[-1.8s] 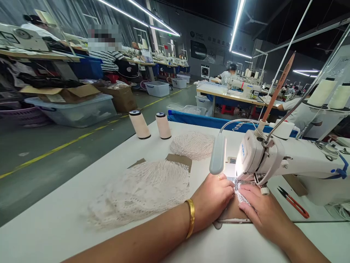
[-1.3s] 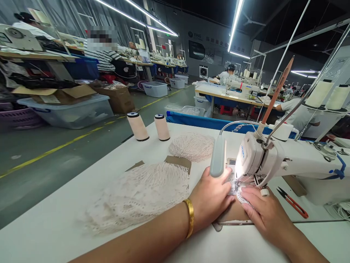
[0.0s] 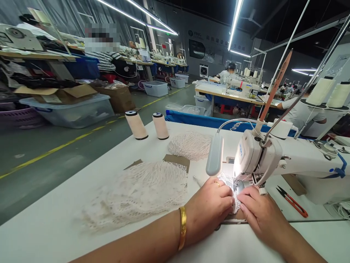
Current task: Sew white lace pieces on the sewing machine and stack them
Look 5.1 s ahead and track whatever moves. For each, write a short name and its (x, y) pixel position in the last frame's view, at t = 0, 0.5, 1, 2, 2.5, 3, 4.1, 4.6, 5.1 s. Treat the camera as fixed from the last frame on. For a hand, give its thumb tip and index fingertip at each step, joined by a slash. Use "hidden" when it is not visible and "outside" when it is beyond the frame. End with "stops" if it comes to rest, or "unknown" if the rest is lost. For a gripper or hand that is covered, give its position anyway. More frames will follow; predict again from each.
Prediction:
white lace piece: (232, 191) (231, 188) (229, 184) (232, 178) (213, 162) (194, 146) hidden hidden hidden
white lace piece: hidden hidden hidden hidden hidden hidden (231, 248) (240, 232) (228, 243)
left hand: (232, 203)/(233, 209) (232, 200)/(234, 206) (227, 206)/(233, 211) (228, 183)/(229, 187) unknown
right hand: (244, 203)/(236, 205) (246, 200)/(236, 197) (245, 202)/(235, 202) (245, 196)/(238, 190) (245, 196)/(238, 191) (246, 200)/(239, 194) unknown

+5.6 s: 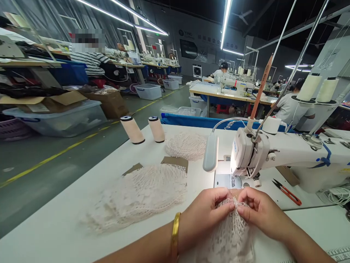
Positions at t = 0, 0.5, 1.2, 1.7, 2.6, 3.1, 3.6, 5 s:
white lace piece: (231, 232) (235, 235) (233, 232) (236, 228) (235, 219) (235, 217) (235, 216) (233, 188)
left hand: (236, 205)/(224, 213) (237, 205)/(233, 211) (232, 197)/(228, 204) (231, 199)/(233, 207) (230, 193)/(233, 199) (228, 203)/(231, 201) (229, 218)/(227, 216) (235, 194)/(239, 197)
right hand: (235, 209)/(240, 208) (237, 204)/(239, 210) (238, 195)/(239, 202) (238, 191)/(237, 195) (244, 190)/(236, 188) unknown

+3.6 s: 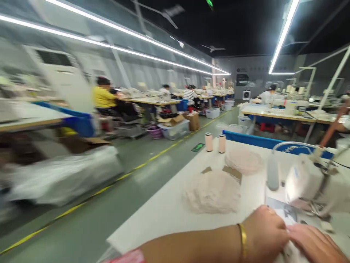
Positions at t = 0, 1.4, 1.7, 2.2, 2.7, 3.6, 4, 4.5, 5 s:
white lace piece: (291, 253) (290, 216) (290, 236) (293, 230) (292, 225) (294, 216) (293, 217) (292, 220) (286, 207)
left hand: (282, 251)/(281, 247) (293, 223)/(299, 230) (289, 237)/(292, 249) (289, 231)/(292, 247) (281, 222)/(289, 231) (285, 218)/(289, 226) (293, 221)/(282, 225) (286, 238)/(288, 254) (284, 222)/(284, 234)

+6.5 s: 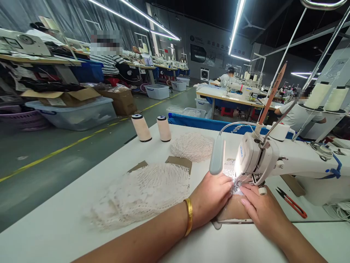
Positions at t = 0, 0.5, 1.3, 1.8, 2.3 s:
white lace piece: (232, 177) (232, 218) (237, 209) (236, 195) (232, 184)
left hand: (230, 191)/(231, 192) (226, 197)/(225, 205) (232, 199)/(232, 205) (231, 214)/(231, 227) (232, 198)/(233, 207)
right hand: (246, 198)/(238, 190) (249, 211)/(240, 215) (252, 203)/(238, 199) (249, 218)/(236, 220) (250, 206)/(236, 203)

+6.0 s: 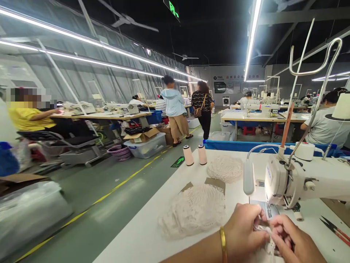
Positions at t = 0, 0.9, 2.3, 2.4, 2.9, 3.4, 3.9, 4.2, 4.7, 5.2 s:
white lace piece: (267, 245) (265, 246) (268, 252) (269, 252) (272, 246) (269, 234) (270, 233) (270, 228) (265, 210) (271, 211)
left hand: (265, 238)/(263, 225) (271, 220)/(266, 231) (269, 222)/(264, 231) (266, 220)/(264, 227) (268, 223)/(270, 237) (266, 218)/(270, 227) (265, 218)/(271, 224) (266, 221)/(267, 225) (259, 231)/(264, 241) (261, 212)/(265, 221)

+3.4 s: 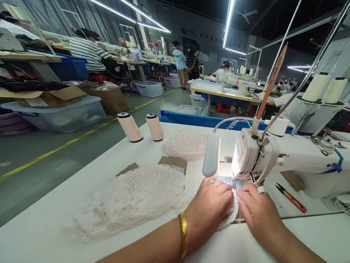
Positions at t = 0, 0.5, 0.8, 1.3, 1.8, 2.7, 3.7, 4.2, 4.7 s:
white lace piece: (231, 210) (232, 210) (232, 206) (230, 190) (235, 190) (229, 193) (227, 186) (227, 176) (226, 207)
left hand: (230, 197)/(233, 204) (229, 197)/(234, 201) (229, 199)/(231, 202) (221, 210)/(225, 220) (225, 192)/(229, 201) (230, 210)/(232, 223) (228, 204)/(231, 213) (229, 192)/(231, 201) (223, 188)/(216, 200)
right hand: (245, 198)/(236, 200) (245, 197)/(236, 197) (246, 200)/(236, 194) (241, 203)/(235, 207) (243, 195)/(239, 200) (241, 207)/(238, 217) (247, 203)/(235, 204) (244, 198)/(233, 197) (240, 202)/(239, 204)

